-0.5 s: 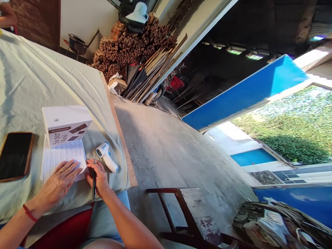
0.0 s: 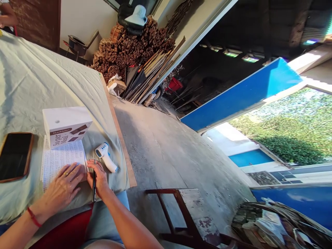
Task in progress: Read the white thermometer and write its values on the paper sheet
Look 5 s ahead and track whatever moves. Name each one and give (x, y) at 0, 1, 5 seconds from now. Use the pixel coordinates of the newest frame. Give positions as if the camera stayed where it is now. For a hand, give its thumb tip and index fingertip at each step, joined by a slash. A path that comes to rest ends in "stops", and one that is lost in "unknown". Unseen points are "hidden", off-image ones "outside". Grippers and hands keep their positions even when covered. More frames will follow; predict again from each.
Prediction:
white Super Meal box: (66, 127) (66, 127) (69, 133)
black pen: (94, 184) (94, 184) (92, 148)
left hand: (77, 185)/(84, 175) (78, 179)/(81, 178) (62, 183)/(68, 175)
right hand: (90, 174)/(84, 167) (88, 172)/(83, 168) (75, 143)/(83, 124)

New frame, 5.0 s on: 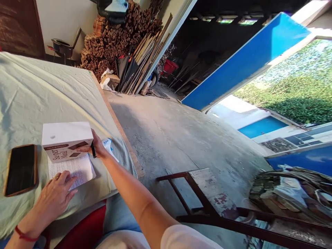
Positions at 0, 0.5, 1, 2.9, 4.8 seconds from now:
white Super Meal box: (67, 140) (67, 141) (66, 141) (63, 144) (60, 142)
black pen: (93, 149) (93, 151) (93, 152) (90, 154) (86, 151)
printed paper sheet: (71, 169) (71, 170) (71, 170) (71, 171) (67, 176)
left hand: (72, 187)/(77, 179) (67, 186)/(76, 174) (72, 187)/(78, 177) (82, 167)/(87, 164) (47, 158)/(35, 146)

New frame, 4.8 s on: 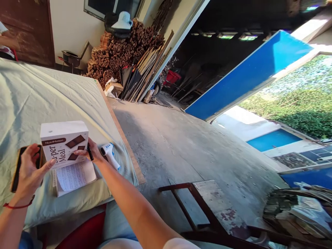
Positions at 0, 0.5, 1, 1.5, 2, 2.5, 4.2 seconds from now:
white Super Meal box: (65, 143) (60, 144) (59, 143) (58, 142) (58, 141) (58, 139) (59, 137)
white infrared thermometer: (110, 155) (110, 155) (110, 155) (91, 158) (74, 165) (75, 163) (113, 154)
black pen: (90, 152) (92, 153) (96, 164) stops
left hand: (53, 157)/(42, 145) (59, 157)/(50, 145) unknown
right hand: (73, 150)/(75, 139) (80, 148)/(85, 137) (102, 157)/(94, 148) (90, 164)/(89, 163) (75, 166)/(74, 173) (74, 164)/(74, 170) (98, 163)/(98, 158)

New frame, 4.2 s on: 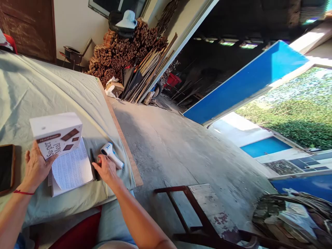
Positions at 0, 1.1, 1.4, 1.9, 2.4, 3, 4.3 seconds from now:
black pen: (94, 163) (100, 161) stops
left hand: (57, 152)/(47, 143) (78, 180)/(83, 174) (78, 183)/(86, 171) (78, 181)/(85, 170) stops
right hand: (96, 163)/(96, 157) (99, 155)/(92, 155) (89, 159)/(90, 159) stops

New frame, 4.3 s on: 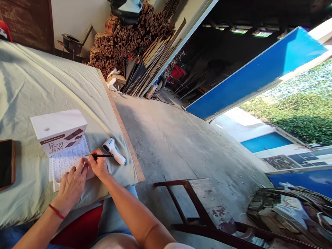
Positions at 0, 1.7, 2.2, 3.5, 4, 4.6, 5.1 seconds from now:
white Super Meal box: (59, 131) (53, 130) (52, 129) (53, 131) (54, 128) (56, 135) (56, 135)
white infrared thermometer: (114, 150) (106, 148) (75, 149) (79, 151) (110, 146) (113, 148) (113, 148)
black pen: (100, 155) (73, 176) (73, 176) (73, 176) (73, 176) (99, 159) (105, 153)
left hand: (80, 176)/(87, 166) (43, 138)/(41, 134) (46, 142)/(46, 139) (49, 145)/(43, 136) (48, 144)/(39, 133) (57, 157)/(42, 150) (83, 173)/(91, 163)
right hand: (90, 156)/(90, 157) (105, 154)/(106, 150) (72, 155)/(72, 155) (76, 155)/(80, 143) (107, 151)/(108, 144) (101, 159)/(99, 159) (90, 154)/(91, 154)

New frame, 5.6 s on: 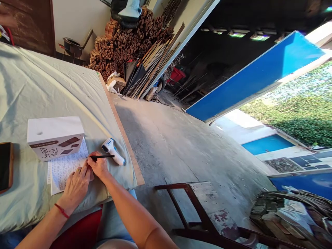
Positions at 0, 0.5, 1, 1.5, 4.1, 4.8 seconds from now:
white Super Meal box: (56, 138) (56, 138) (56, 138) (56, 138) hidden (54, 131)
white infrared thermometer: (113, 151) (113, 151) (113, 151) (113, 151) (100, 152) (72, 156)
black pen: (102, 156) (101, 156) (101, 156) (102, 157) (82, 169) (82, 169)
right hand: (88, 158)/(88, 159) (88, 158)/(88, 159) (89, 158)/(88, 158) (90, 158)/(89, 158) (98, 157)/(95, 158) (70, 160)/(73, 165)

